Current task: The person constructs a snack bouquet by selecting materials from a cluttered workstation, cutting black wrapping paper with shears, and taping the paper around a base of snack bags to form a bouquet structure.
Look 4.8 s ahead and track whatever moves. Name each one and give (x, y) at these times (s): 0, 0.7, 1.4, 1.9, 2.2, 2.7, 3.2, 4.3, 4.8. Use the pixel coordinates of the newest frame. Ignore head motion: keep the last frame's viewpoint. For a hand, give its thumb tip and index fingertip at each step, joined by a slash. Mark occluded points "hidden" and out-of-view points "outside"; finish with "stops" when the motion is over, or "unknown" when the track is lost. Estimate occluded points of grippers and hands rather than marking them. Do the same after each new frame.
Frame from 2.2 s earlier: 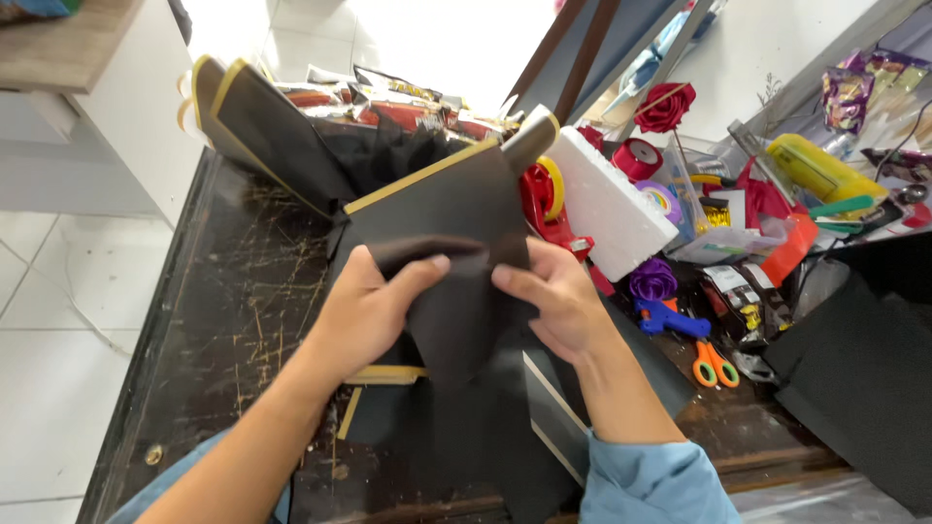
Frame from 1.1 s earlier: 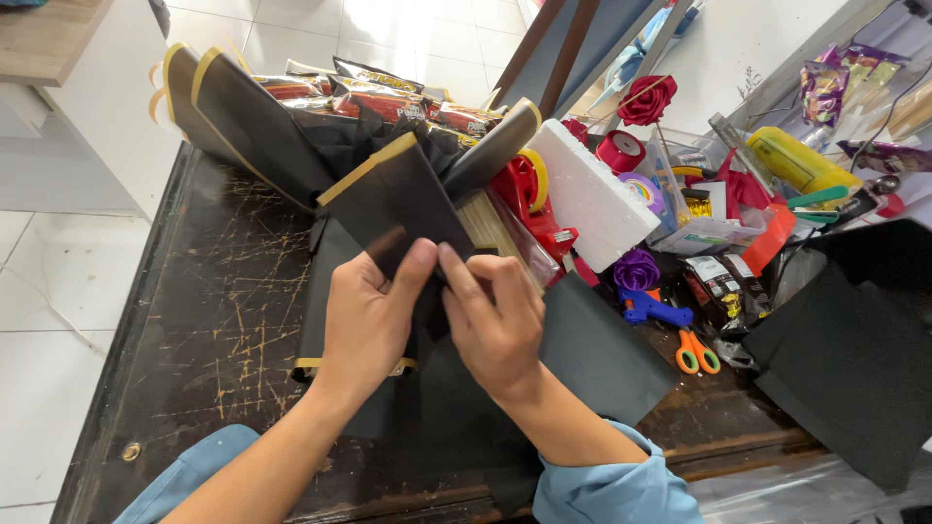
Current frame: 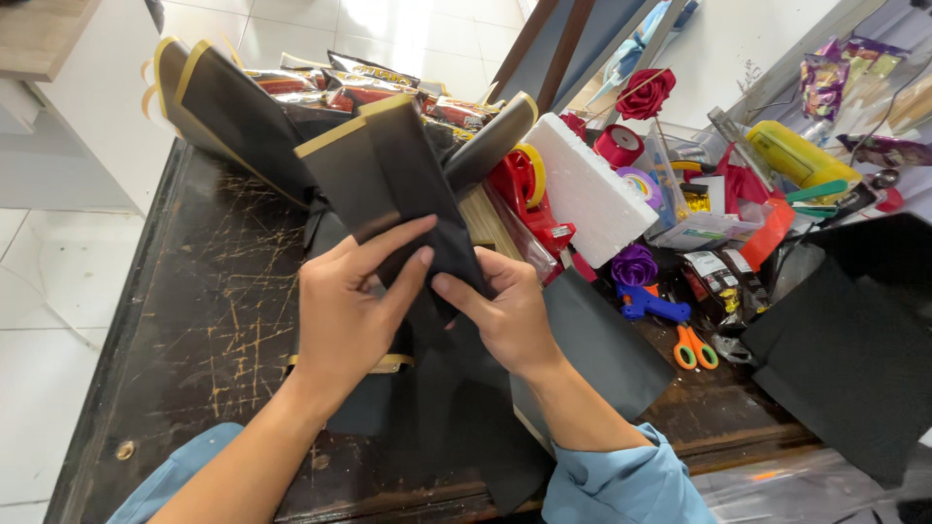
folded black paper with gold edge: (393, 204) (416, 216) (400, 204) (425, 207) (456, 217) (402, 200) (508, 171) (432, 147) (421, 174)
snack bouquet wrapped in black paper: (342, 153) (342, 153) (342, 153) (342, 153) (342, 153) (342, 153) (342, 153) (360, 170) (332, 165)
small piece of clear tape: hidden (560, 214) (454, 264) (449, 275) hidden hidden hidden hidden hidden
left hand: (423, 253)/(427, 221) (447, 280)/(447, 237) (439, 285)/(436, 219) (446, 291)/(457, 230) (433, 294)/(469, 247) (428, 262)/(436, 216) (424, 336)/(408, 267) (370, 198)/(381, 186) (341, 207)/(339, 200)
right hand: (437, 280)/(440, 286) (560, 214)/(566, 221) (460, 280)/(472, 205) (448, 271)/(480, 265) (456, 278)/(488, 265) (451, 294)/(457, 267) (517, 227)/(527, 239) (415, 208)/(420, 202) (377, 241)/(381, 228)

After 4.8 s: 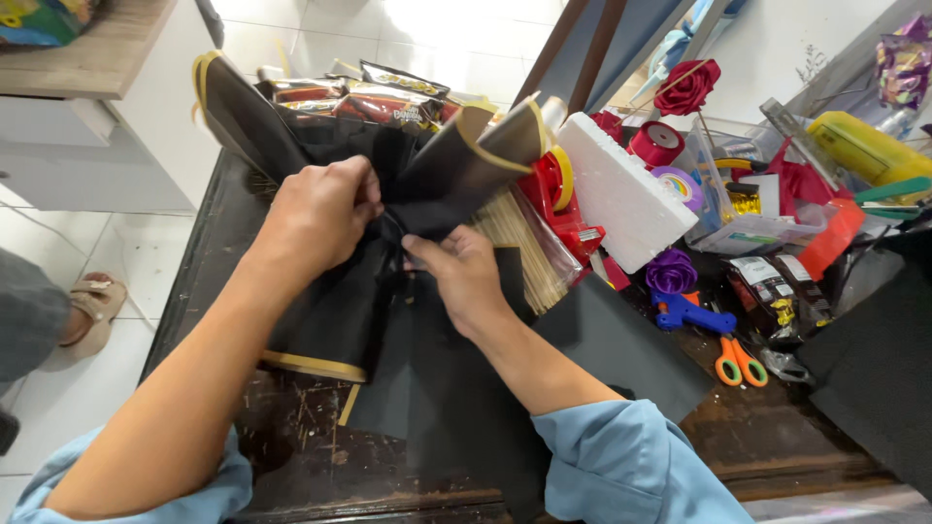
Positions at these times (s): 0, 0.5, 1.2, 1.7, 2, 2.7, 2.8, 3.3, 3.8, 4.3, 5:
folded black paper with gold edge: (449, 175) (434, 174) (437, 183) (375, 201) (356, 201) (407, 206) (411, 206) (378, 193) (436, 170) (395, 216) (430, 186)
snack bouquet wrapped in black paper: (357, 167) (339, 168) (336, 171) (355, 171) (363, 165) (336, 165) (335, 164) stops
left hand: (371, 207)/(369, 200) (339, 212)/(346, 216) (364, 233)/(355, 232) (357, 230)/(362, 235) (354, 199)/(348, 206) (344, 215)/(337, 221) (356, 225)/(340, 232) (367, 233)/(347, 235) (369, 237)/(349, 228) (365, 239)/(341, 236) (371, 235)/(352, 224)
right hand: (404, 240)/(409, 228) (382, 231)/(389, 224) (383, 237)/(386, 235) (390, 245)/(388, 237) (391, 241)/(391, 229) (368, 228)/(374, 247) (371, 224)/(380, 241) (377, 205)/(382, 197) (406, 177)/(421, 180) (356, 218)/(360, 194) (463, 163)/(469, 136)

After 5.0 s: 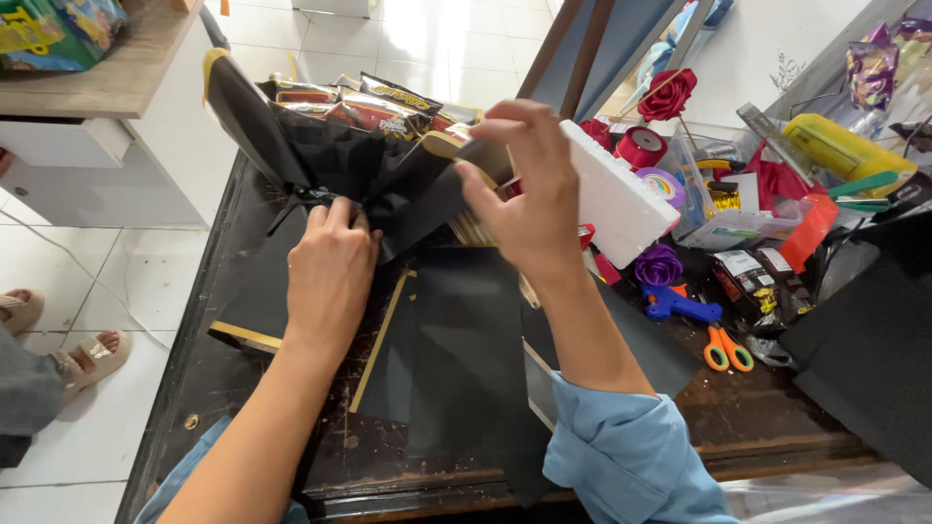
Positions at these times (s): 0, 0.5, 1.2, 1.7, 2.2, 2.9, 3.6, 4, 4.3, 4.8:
left hand: (376, 238)/(358, 228) (374, 240)/(355, 226) (373, 234)/(354, 221) (357, 233)/(359, 233) (358, 238)/(358, 223) (364, 252)/(349, 215) (364, 249)/(344, 216) (367, 251)/(346, 220) (366, 252)/(345, 218) (360, 258)/(343, 211)
right hand: (458, 166)/(463, 142) (370, 204)/(375, 191) (372, 203)/(372, 199) (467, 165)/(469, 166) (474, 157)/(473, 158) (475, 177)/(473, 174) (491, 165)/(493, 157) (566, 229)/(575, 224) (581, 218)/(581, 215) (491, 264)/(486, 253)

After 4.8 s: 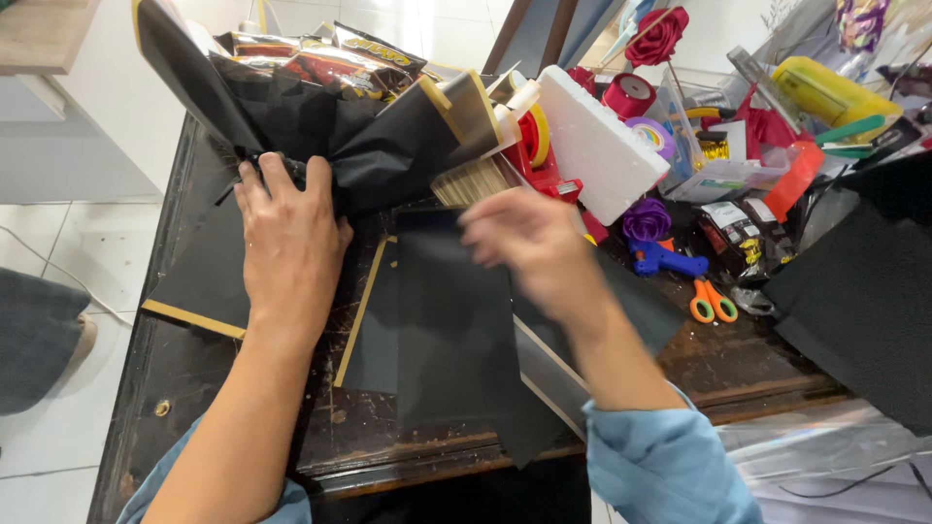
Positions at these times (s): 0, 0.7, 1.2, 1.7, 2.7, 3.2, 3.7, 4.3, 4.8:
folded black paper with gold edge: (393, 143) (389, 138) (391, 139) (389, 139) (389, 137) (392, 139) (410, 138) (481, 50) (446, 64)
snack bouquet wrapped in black paper: (299, 128) (297, 129) (298, 131) (300, 129) (298, 137) (298, 137) (306, 135) (367, 115) (338, 118)
left hand: (332, 223)/(308, 170) (341, 222)/(310, 181) (336, 225)/(310, 181) (335, 212)/(315, 181) (317, 190)/(302, 192) (325, 189)/(290, 188) (342, 188)/(300, 196) (417, 162)/(382, 156) (392, 162)/(374, 181)
right hand: (474, 224)/(468, 213) (354, 217)/(381, 209) (350, 211)/(377, 206) (356, 222)/(377, 214) (362, 252)/(377, 246) (358, 247)/(354, 214) (362, 214)/(361, 223) (438, 156)/(433, 127) (533, 145)/(547, 139)

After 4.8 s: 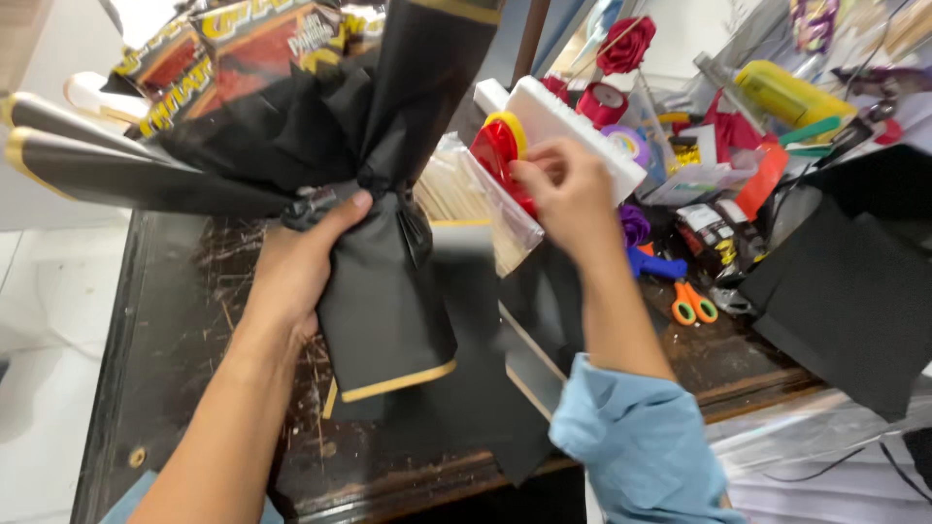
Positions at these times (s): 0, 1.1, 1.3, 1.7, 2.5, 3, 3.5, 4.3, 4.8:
folded black paper with gold edge: (422, 87) (484, 109) (485, 106) (485, 116) (482, 123) (486, 112) (503, 129) (340, 178) (369, 215)
snack bouquet wrapped in black paper: (313, 146) (346, 168) (343, 170) (341, 171) (346, 170) (351, 163) (353, 146) (261, 105) (268, 138)
left hand: (372, 189)/(353, 206) (395, 222)/(384, 201) (394, 225)/(388, 212) (407, 215)/(366, 209) (405, 201)/(361, 199) (392, 186)/(360, 197) (381, 191)/(323, 191) (298, 199)/(145, 123) (301, 229)/(175, 146)
right hand: (511, 163)/(524, 156) (442, 264)/(438, 166) (410, 232)/(389, 185) (412, 221)/(413, 227) (413, 217)/(464, 220) (388, 208)/(450, 205) (390, 275)/(405, 201) (450, 228)/(472, 253) (373, 239)/(437, 250)

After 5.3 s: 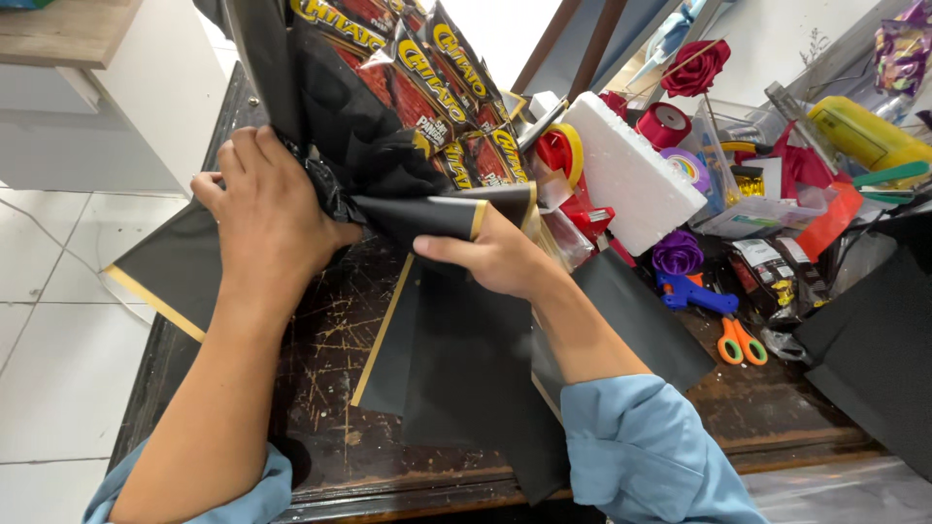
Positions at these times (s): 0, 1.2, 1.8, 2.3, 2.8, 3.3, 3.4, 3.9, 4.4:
folded black paper with gold edge: (419, 218) (348, 150) (410, 187) (415, 189) (448, 226) (450, 237) (438, 237) (427, 201) (422, 196)
snack bouquet wrapped in black paper: (342, 146) (235, 83) (313, 89) (324, 106) (374, 131) (383, 141) (380, 142) (327, 111) (329, 110)
left hand: (360, 233)/(266, 140) (284, 156)/(103, 64) (359, 133)/(195, 68) (330, 168)/(207, 73) (401, 156)/(289, 85) (400, 159)/(294, 89) (341, 177)/(307, 93) (340, 173)/(234, 77) (326, 179)/(231, 82)
right hand: (416, 245)/(409, 237) (540, 178)/(549, 185) (462, 224)/(469, 224) (447, 251)/(499, 255) (424, 266)/(457, 310) (438, 282)/(440, 287) (429, 284)/(442, 299) (471, 234)/(511, 253) (490, 212)/(489, 217)

